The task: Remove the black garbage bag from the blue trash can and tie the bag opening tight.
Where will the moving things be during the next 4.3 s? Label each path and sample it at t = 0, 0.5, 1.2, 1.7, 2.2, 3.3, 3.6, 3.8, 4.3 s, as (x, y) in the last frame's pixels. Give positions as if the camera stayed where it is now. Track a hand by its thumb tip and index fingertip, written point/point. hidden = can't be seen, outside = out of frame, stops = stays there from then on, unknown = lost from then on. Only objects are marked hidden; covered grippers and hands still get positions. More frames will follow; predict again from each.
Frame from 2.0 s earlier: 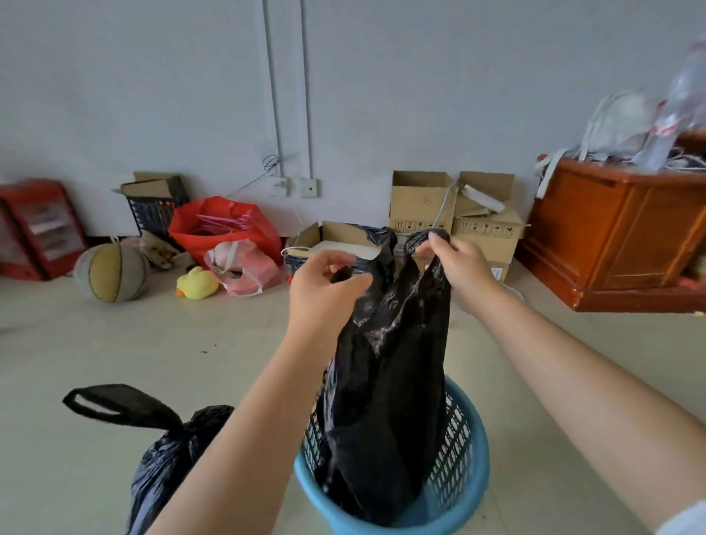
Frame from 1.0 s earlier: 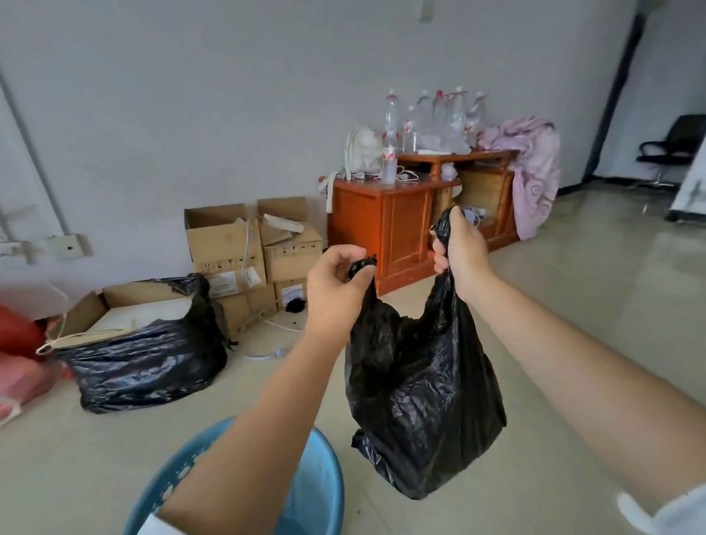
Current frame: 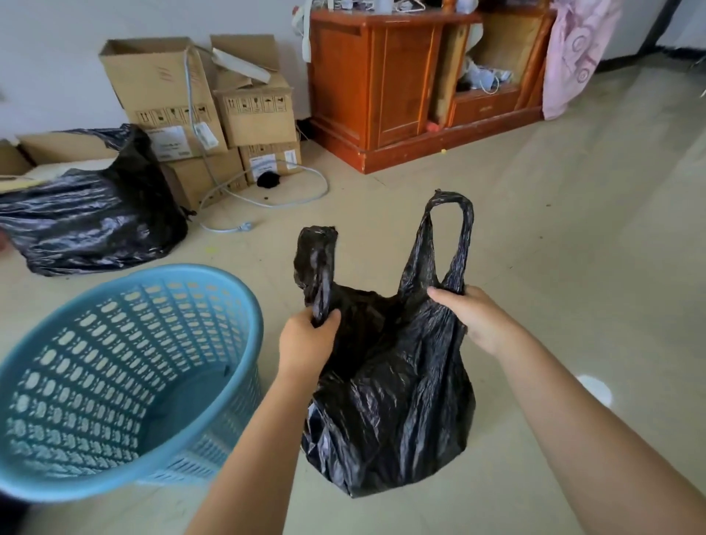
black garbage bag with twisted handle: (388, 397) (373, 385) (387, 400) (390, 386) (386, 412) (370, 436) (376, 428) (372, 426) (368, 406)
left hand: (335, 308)/(335, 322) (312, 305)/(296, 300) (370, 355)/(360, 306) (344, 336)/(359, 349) (333, 357)/(335, 336) (323, 317)/(337, 343) (332, 332)/(339, 338) (357, 351)/(347, 361) (320, 337)/(331, 323)
right hand: (421, 286)/(424, 287) (394, 243)/(389, 261) (431, 273)/(433, 283) (441, 277)/(435, 283) (399, 313)/(404, 315) (358, 366)/(368, 382) (366, 363)/(385, 372) (370, 330)/(376, 343) (359, 322)/(357, 330)

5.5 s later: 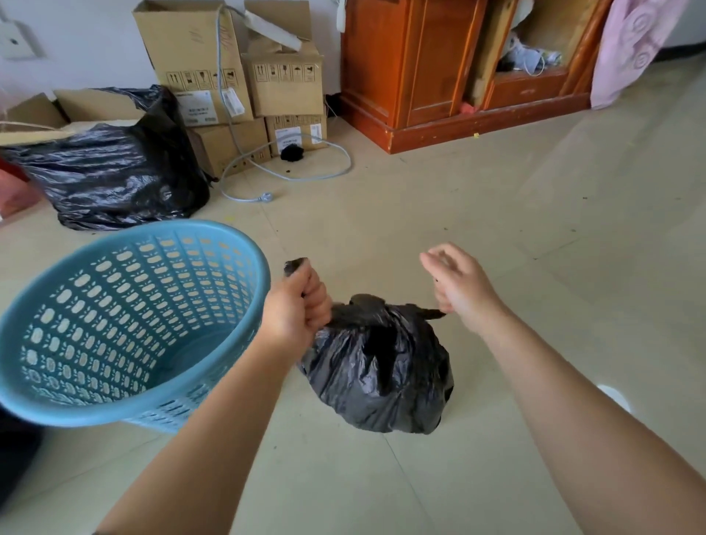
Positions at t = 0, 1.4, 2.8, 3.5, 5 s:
black garbage bag with twisted handle: (381, 366) (402, 406) (429, 456) (374, 372) (402, 449)
left hand: (307, 263)/(304, 295) (385, 314)/(398, 328) (397, 363)/(391, 391) (360, 335)/(366, 333) (358, 363)/(372, 357)
right hand: (423, 253)/(428, 272) (454, 359)/(467, 371) (430, 364)/(413, 369) (396, 358)/(411, 393) (413, 382)/(405, 389)

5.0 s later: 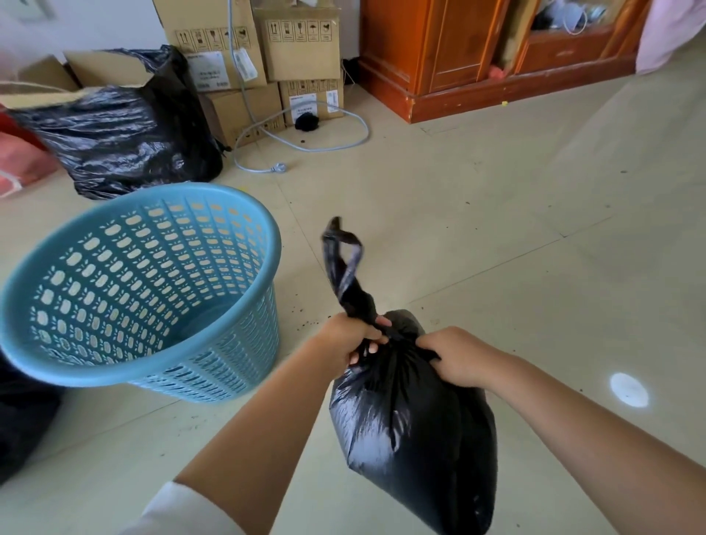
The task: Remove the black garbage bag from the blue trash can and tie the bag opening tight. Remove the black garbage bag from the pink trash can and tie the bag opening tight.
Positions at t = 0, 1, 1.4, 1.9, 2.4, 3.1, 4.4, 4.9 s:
black garbage bag with twisted handle: (417, 425) (409, 429) (401, 430) (405, 440) (245, 482) hidden hidden hidden
black garbage bag with loop handle: (24, 417) (24, 417) (24, 417) (24, 417) (24, 417) outside hidden hidden
left hand: (373, 336)/(387, 329) (389, 324)/(397, 335) (341, 307)/(342, 336) (377, 301)/(364, 320) (99, 373)/(74, 388) outside unknown
right hand: (431, 357)/(422, 364) (419, 349)/(412, 353) (414, 364)/(413, 370) (435, 384)/(431, 390) (254, 397)/(276, 399) outside unknown

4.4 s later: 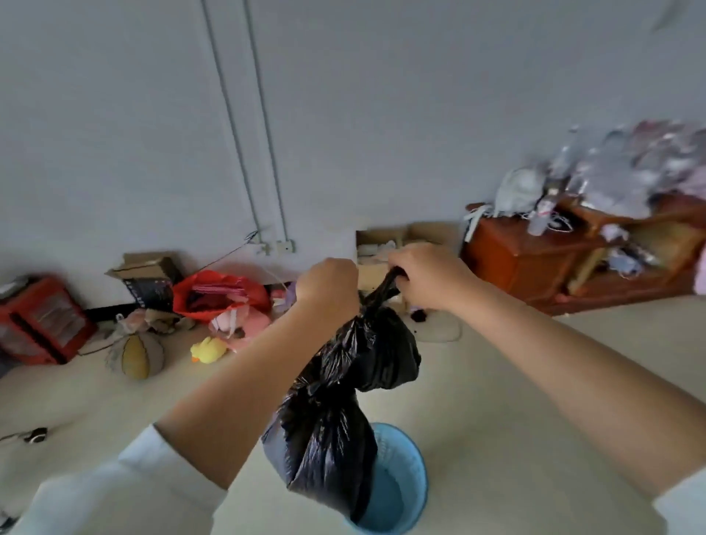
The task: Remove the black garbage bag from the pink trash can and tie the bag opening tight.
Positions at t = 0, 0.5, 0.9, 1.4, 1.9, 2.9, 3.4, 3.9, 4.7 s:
black garbage bag with twisted handle: (322, 441) (655, 467) outside outside outside hidden hidden outside outside
black garbage bag with loop handle: (377, 351) outside hidden hidden hidden hidden hidden hidden hidden
left hand: (333, 294)/(342, 286) outside outside unknown
right hand: (397, 267)/(390, 271) outside unknown

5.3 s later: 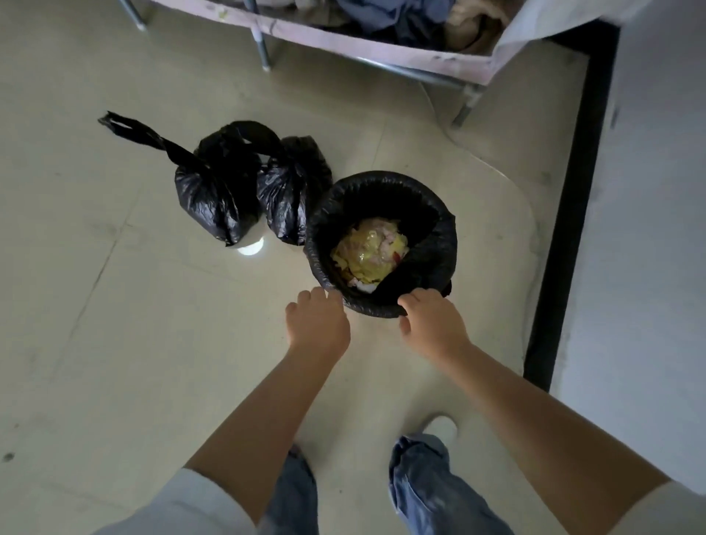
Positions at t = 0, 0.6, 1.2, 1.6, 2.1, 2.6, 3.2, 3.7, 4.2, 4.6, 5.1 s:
black garbage bag with food wrappers: (381, 243) (380, 252) (380, 252) (385, 241) (382, 244) (383, 244) (387, 248) (387, 241) (387, 222) (254, 263) (200, 338)
left hand: (335, 312)/(327, 293) (342, 297)/(348, 286) (353, 273)/(353, 268) (366, 275)/(355, 248) (330, 261)/(330, 247) (300, 245)/(295, 235) (347, 213)/(340, 217) (340, 182)/(341, 190) (215, 56)/outside outside (84, 296)/(67, 312)
right hand: (401, 313)/(399, 298) (397, 309)/(395, 302) (391, 307)/(391, 301) (403, 262)/(403, 256) (409, 284)/(414, 276) (475, 271)/(473, 277) (474, 212)/(475, 223) (515, 157)/(509, 143) outside outside (106, 224)/(97, 244)

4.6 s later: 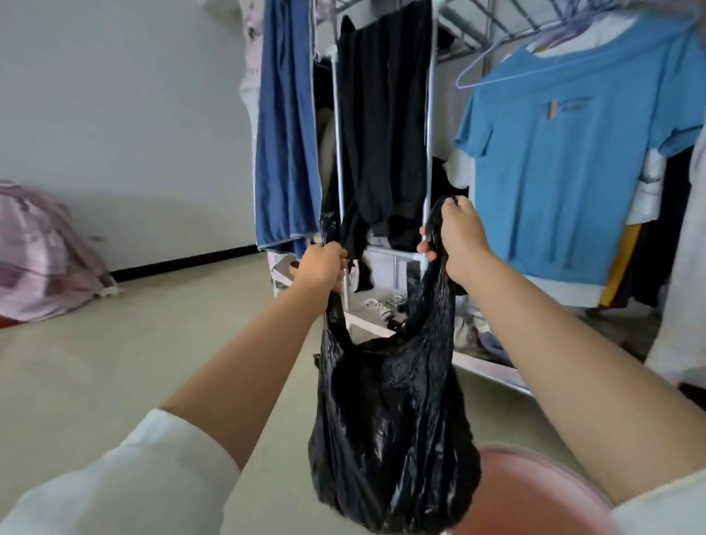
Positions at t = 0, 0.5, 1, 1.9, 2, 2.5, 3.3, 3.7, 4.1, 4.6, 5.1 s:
black garbage bag with food wrappers: (394, 430) outside outside outside outside outside outside outside outside outside outside
left hand: (333, 258)/(339, 259) (259, 416)/(247, 416) (273, 467)/(266, 446) (195, 526)/(198, 514) (197, 514)/(203, 499) (251, 528)/(246, 516) (246, 525)/(242, 524) (230, 516)/(232, 503) (225, 510)/(213, 503) (202, 482)/(208, 511) outside
right hand: (449, 206)/(437, 213) (317, 363)/(304, 372) (317, 431)/(325, 425) (267, 459)/(264, 482) (265, 457)/(256, 482) (258, 480)/(256, 502) (277, 511)/(259, 504) (251, 504)/(246, 501) (266, 481)/(261, 490) (284, 442)/(282, 450) (310, 531)/(319, 529)

